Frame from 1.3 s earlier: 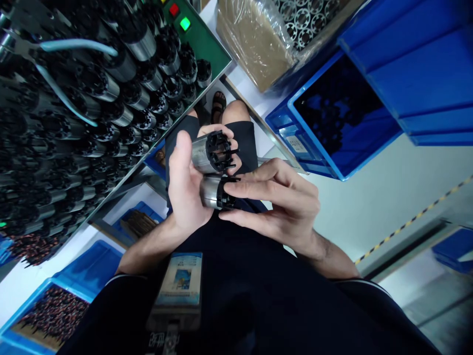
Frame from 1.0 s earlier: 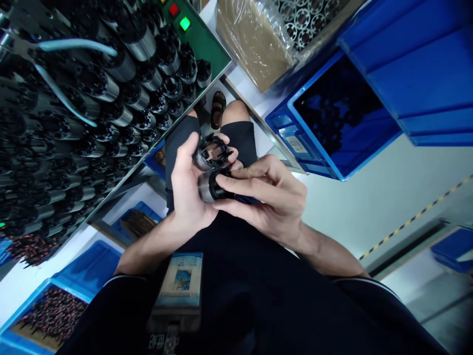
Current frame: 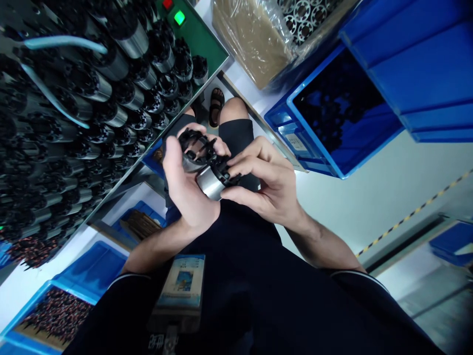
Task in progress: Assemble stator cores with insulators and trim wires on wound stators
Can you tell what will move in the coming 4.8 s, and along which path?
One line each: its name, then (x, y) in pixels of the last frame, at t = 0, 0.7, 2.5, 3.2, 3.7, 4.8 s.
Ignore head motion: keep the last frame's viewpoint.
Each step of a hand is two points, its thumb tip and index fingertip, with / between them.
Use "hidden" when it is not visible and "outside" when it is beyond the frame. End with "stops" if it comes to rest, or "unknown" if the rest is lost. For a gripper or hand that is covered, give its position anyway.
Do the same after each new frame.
steel stator core: (192, 148) hidden (208, 176) (204, 179) (211, 175) (211, 180)
steel stator core: (211, 181) hidden (210, 202) (206, 199) (212, 197) (212, 198)
black pronged plastic insulator: (223, 172) (204, 171) hidden hidden hidden hidden
right hand: (214, 201)/(219, 181) (212, 192)/(205, 186) (224, 191)/(228, 172) (304, 99)/(310, 99) (311, 120)/(317, 107) (329, 129)/(343, 121)

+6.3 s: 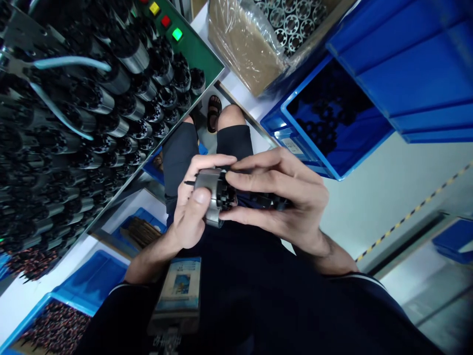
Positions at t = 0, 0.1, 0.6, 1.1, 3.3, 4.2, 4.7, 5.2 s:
steel stator core: (209, 186) (212, 188) (192, 170) (189, 163) outside outside hidden hidden
steel stator core: (214, 216) (217, 217) (208, 198) (206, 193) hidden hidden hidden hidden
black plastic insulator ring: (225, 190) (227, 194) (198, 170) (199, 163) hidden hidden hidden hidden
black plastic insulator ring: (265, 200) (267, 201) (265, 184) (219, 192) hidden hidden hidden hidden
left hand: (198, 192)/(229, 164) (207, 197)/(237, 167) (190, 156)/(201, 157) (200, 155)/(203, 149) (27, 178)/(8, 165) (11, 177)/outside outside outside
right hand: (218, 220)/(224, 182) (218, 219)/(225, 180) (267, 181)/(249, 179) (213, 218)/(219, 187) (218, 186)/(204, 176) unknown

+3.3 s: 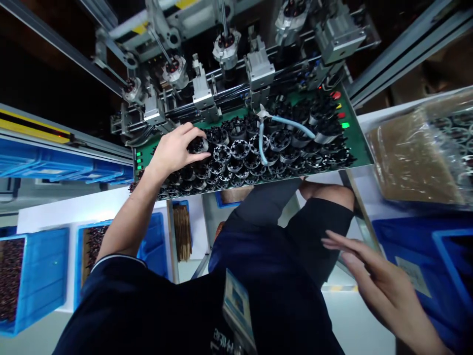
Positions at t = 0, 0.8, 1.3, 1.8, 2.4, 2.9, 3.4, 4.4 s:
steel stator core: hidden hidden hidden hidden hidden outside (362, 231) (344, 235)
steel stator core: hidden hidden hidden hidden hidden outside (347, 248) (340, 267)
left hand: (210, 153)/(204, 140) (208, 149)/(207, 124) (193, 181)/(199, 166) outside (456, 125)/(450, 114) outside (381, 222)/(358, 229) (338, 216)/(368, 226)

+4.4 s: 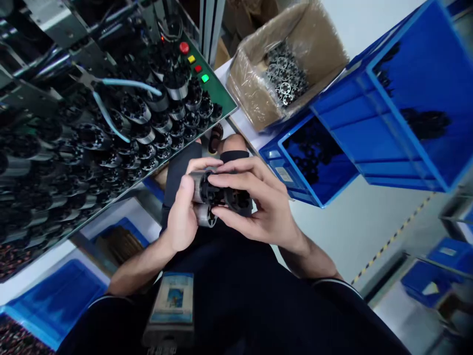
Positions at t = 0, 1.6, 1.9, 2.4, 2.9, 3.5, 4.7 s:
steel stator core: (200, 185) (207, 180) (204, 174) (208, 174) (211, 174) (206, 172) (212, 203)
steel stator core: (205, 214) (216, 205) (211, 201) (213, 201) (213, 202) (211, 198) (211, 223)
black pronged plastic insulator: (214, 188) (209, 180) (206, 174) (214, 173) (217, 173) (210, 171) hidden
black pronged plastic insulator: (239, 200) (262, 192) (238, 196) (224, 201) (224, 202) (220, 196) hidden
left hand: (182, 173)/(217, 167) (205, 169)/(213, 171) (174, 165)/(214, 166) (175, 162)/(219, 166) (181, 167)/(221, 167) (166, 166)/(213, 166) (208, 193)/(220, 199)
right hand: (211, 210)/(207, 182) (251, 194)/(243, 183) (240, 198)/(230, 183) (225, 214)/(220, 191) (223, 218)/(226, 188) (221, 212)/(218, 195) (291, 153)/(289, 149)

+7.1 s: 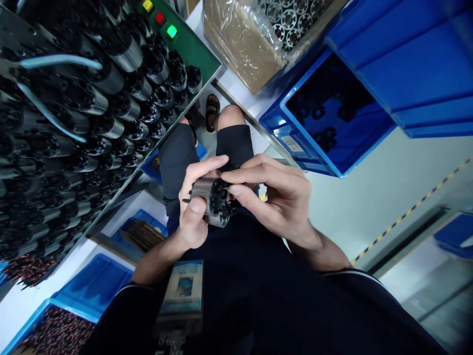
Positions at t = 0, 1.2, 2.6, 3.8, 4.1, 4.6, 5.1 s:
steel stator core: (207, 192) (182, 173) (182, 175) (195, 175) (188, 183) (170, 187) (147, 222)
steel stator core: (217, 217) (201, 197) (194, 201) (199, 203) (198, 210) (189, 211) hidden
black plastic insulator ring: (220, 195) (186, 172) (183, 174) (196, 173) (191, 182) (174, 186) hidden
black plastic insulator ring: (249, 192) (223, 194) (203, 197) (207, 202) (209, 209) (197, 209) hidden
left hand: (200, 196)/(217, 162) (176, 164)/(192, 160) (144, 161)/(190, 168) (167, 155)/(199, 177) (153, 168)/(198, 174) (137, 169)/(179, 174) (174, 245)/(152, 208)
right hand: (228, 188)/(217, 180) (225, 209)/(221, 185) (206, 212)/(198, 193) (209, 224)/(203, 202) (208, 230)/(208, 204) (219, 250)/(196, 195) (196, 215)/(170, 169)

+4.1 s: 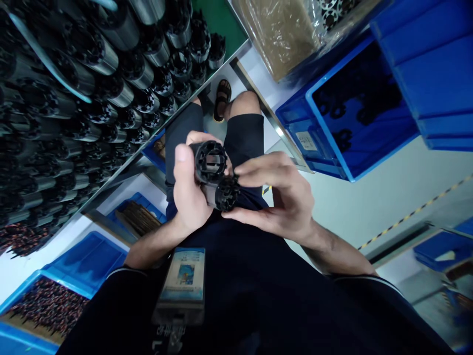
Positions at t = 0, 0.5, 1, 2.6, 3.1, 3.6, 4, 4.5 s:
steel stator core: (209, 161) (192, 160) (155, 201) outside outside hidden hidden hidden
black plastic insulator ring: (211, 161) (196, 160) hidden hidden hidden hidden hidden hidden
left hand: (172, 137)/(218, 153) (158, 130)/(201, 148) (186, 229)/(163, 185) (23, 176)/outside (23, 179)/outside unknown
right hand: (221, 216)/(229, 187) (239, 238)/(225, 173) (215, 198)/(190, 141) unknown

